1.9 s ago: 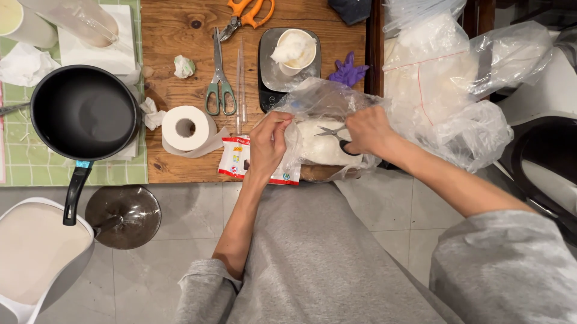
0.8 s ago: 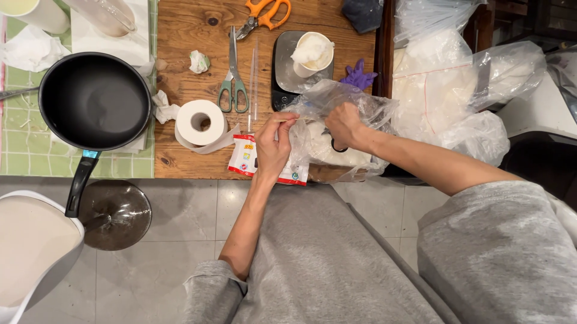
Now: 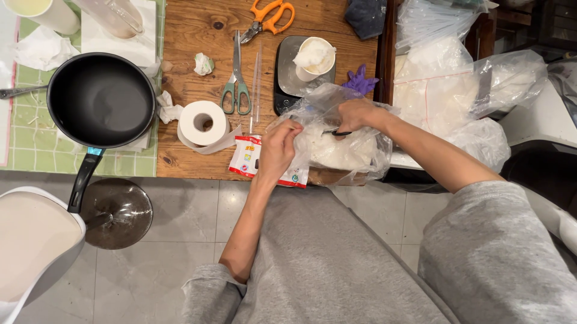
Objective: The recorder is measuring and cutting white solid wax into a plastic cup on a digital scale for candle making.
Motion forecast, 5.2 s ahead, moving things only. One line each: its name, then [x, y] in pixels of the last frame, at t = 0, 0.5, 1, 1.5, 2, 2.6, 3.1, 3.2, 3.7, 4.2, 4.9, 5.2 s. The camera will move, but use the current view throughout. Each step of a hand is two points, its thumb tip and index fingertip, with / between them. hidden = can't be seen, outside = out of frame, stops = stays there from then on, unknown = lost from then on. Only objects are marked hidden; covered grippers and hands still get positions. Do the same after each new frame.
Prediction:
black-handled scissors: [336, 132] [336, 126] [332, 125] [328, 121] [329, 139] [320, 141] [328, 128] [327, 129] [329, 127] [327, 127] [357, 142] [363, 94]
thin wooden stick: hidden hidden hidden hidden hidden hidden hidden hidden hidden [283, 130] [277, 121] [278, 97]
small chunk of white wax: hidden hidden hidden hidden hidden hidden hidden hidden hidden hidden [315, 137] [326, 89]
left hand: [294, 130]/[299, 127] [291, 132]/[297, 129] [286, 136]/[294, 134] [284, 136]/[293, 132] [281, 131]/[290, 128] [277, 136]/[286, 128] [279, 134]/[290, 129] [280, 134]/[290, 128] [280, 131]/[289, 130] [280, 131]/[288, 129] [267, 117]/[271, 118] [270, 99]/[277, 94]
right hand: [341, 139]/[354, 127] [340, 135]/[354, 129] [332, 135]/[346, 129] [326, 133]/[340, 130] [337, 145]/[346, 130] [325, 135]/[323, 128] [331, 134]/[341, 125] [330, 134]/[341, 123] [333, 134]/[343, 124] [328, 129]/[337, 118] [364, 151]/[378, 137] [371, 102]/[385, 92]

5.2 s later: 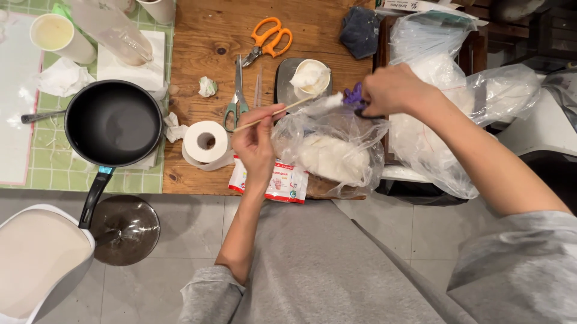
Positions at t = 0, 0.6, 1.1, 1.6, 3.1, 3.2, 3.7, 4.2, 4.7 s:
black-handled scissors: [358, 108] [349, 80] [345, 85] [365, 79] [344, 85] [344, 84] [347, 136] [339, 183] [333, 160]
thin wooden stick: [275, 112] [306, 102] [312, 90] [291, 87] [257, 70] [258, 73] [241, 110] [243, 136] [248, 140]
clear plastic bag with white wax block: [332, 153] [332, 153] [332, 153] [332, 153] [332, 153] [332, 153] [325, 162] [316, 178] [318, 175]
small chunk of white wax: [323, 104] [324, 75] [319, 76] hidden hidden hidden hidden hidden hidden
left hand: [268, 115]/[274, 110] [303, 119]/[315, 108] [300, 108]/[310, 103] [280, 92]/[289, 86] [237, 72]/[241, 70] [241, 75]/[245, 71] [216, 119]/[218, 116] [219, 143]/[221, 139] [221, 147]/[224, 144]
right hand: [366, 115]/[379, 106] [355, 87]/[372, 71] [353, 94]/[372, 85] [371, 90]/[390, 78] [354, 95]/[370, 89] [353, 94]/[368, 90] [333, 147]/[336, 125] [332, 197]/[329, 180] [323, 172]/[332, 138]

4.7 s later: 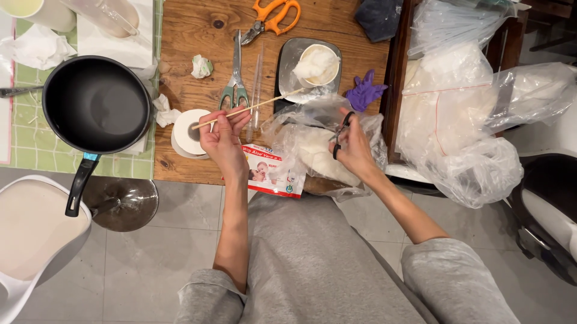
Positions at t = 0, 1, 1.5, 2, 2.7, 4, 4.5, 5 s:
black-handled scissors: [340, 134] [313, 151] [337, 120] [356, 93] [345, 138] [331, 138] [330, 139] [327, 136]
thin wooden stick: [249, 108] [236, 108] [252, 125] hidden hidden hidden hidden hidden
clear plastic bag with white wax block: [323, 150] [327, 161] [332, 157] [342, 145] [335, 148] [332, 140] stops
left hand: [220, 115]/[223, 112] [206, 117]/[208, 113] [222, 125]/[225, 122] [277, 134]/[287, 129] [294, 132]/[304, 128] [278, 124]/[287, 118] stops
right hand: [328, 146]/[341, 110] [319, 160]/[319, 150] [340, 129]/[344, 120] [344, 109]/[358, 86] [357, 146]/[367, 132] [340, 135]/[343, 124] [337, 135]/[339, 122] [332, 130]/[331, 122]

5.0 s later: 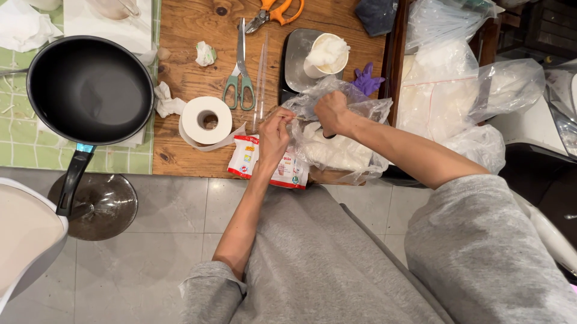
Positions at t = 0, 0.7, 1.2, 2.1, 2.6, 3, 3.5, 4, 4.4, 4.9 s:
black-handled scissors: [327, 134] [329, 121] [325, 119] [320, 118] [315, 117] [328, 125] [324, 125] [343, 129] [397, 77] [375, 48]
thin wooden stick: hidden hidden hidden hidden hidden hidden hidden hidden [268, 106] [320, 50]
clear plastic bag with white wax block: [338, 140] [337, 138] [338, 136] [335, 134] [334, 133] [335, 134] [334, 132] [341, 132] [345, 129] [345, 129]
small chunk of white wax: hidden hidden hidden hidden hidden hidden hidden [328, 122] [359, 64] [347, 45]
left hand: [281, 119]/[291, 114] [292, 141]/[302, 135] [292, 143]/[302, 136] [292, 145]/[303, 137] [292, 143]/[302, 136] [291, 143]/[302, 135] [296, 143]/[299, 140] [278, 131]/[282, 128] [260, 101]/[263, 104] [302, 54]/[307, 54]
right hand: [333, 128]/[332, 120] [337, 126]/[342, 117] [327, 129]/[337, 120] [320, 130]/[331, 120] [312, 128]/[326, 121] [332, 134]/[343, 128] [330, 133]/[337, 119] [345, 134]/[353, 121] [397, 90]/[424, 88] [380, 61]/[405, 50]

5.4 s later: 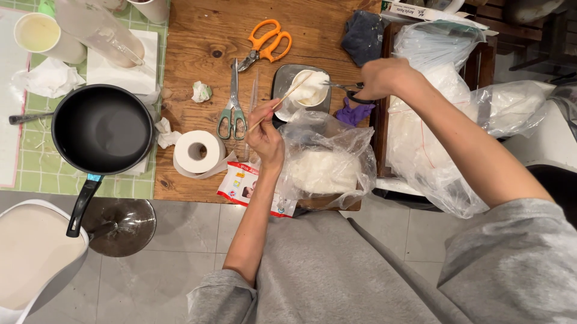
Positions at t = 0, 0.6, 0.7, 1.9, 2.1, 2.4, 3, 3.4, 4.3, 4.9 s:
black-handled scissors: [347, 89] [362, 93] [351, 93] [347, 118] [345, 142] [345, 155] [330, 165] [349, 145] [311, 170] [255, 186]
thin wooden stick: [281, 100] [283, 98] [284, 98] [259, 92] [261, 92] [279, 105] [272, 105] [272, 103] [223, 178] [211, 228]
clear plastic bag with white wax block: [325, 166] [325, 166] [325, 166] [325, 166] [320, 171] [317, 173] [317, 176] [350, 172] stops
left hand: [268, 111]/[271, 109] [271, 107]/[274, 104] [272, 106]/[275, 104] [237, 94]/[241, 93] [241, 94]/[244, 94] [263, 104]/[266, 104] [252, 106]/[255, 106] [249, 104]/[252, 104] [207, 208]/[207, 206] [202, 255]/[201, 256]
right hand: [351, 108]/[379, 93] [358, 114]/[375, 110] [347, 112]/[366, 105] [336, 131]/[337, 111] [331, 156]/[332, 136] [333, 169]/[335, 154] [330, 182]/[328, 170] [333, 160]/[338, 148] [322, 168]/[293, 193] [269, 178]/[271, 212]

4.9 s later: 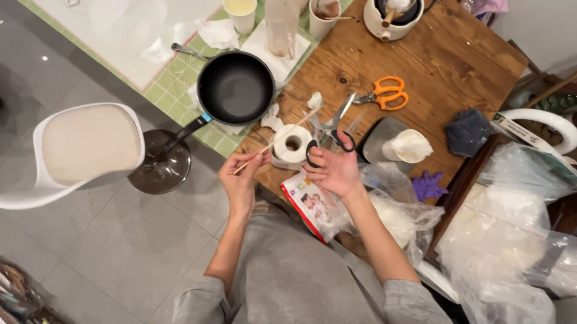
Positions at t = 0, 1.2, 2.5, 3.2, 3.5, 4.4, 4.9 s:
black-handled scissors: [328, 131] [331, 112] [337, 116] [336, 122] [334, 109] [325, 112] [358, 116]
thin wooden stick: [277, 140] [276, 102] hidden outside hidden hidden hidden
white toilet paper roll: [292, 146] [292, 146] [292, 146] [292, 146] [292, 146] [292, 146] [321, 126]
left hand: [257, 156]/[256, 155] [253, 121]/[252, 122] unknown
right hand: [342, 132]/[326, 158] [314, 125]/[330, 121] [327, 119]/[330, 122] [328, 119]/[326, 123] [315, 112]/[323, 116] [311, 124]/[325, 121] [341, 113]/[355, 112]

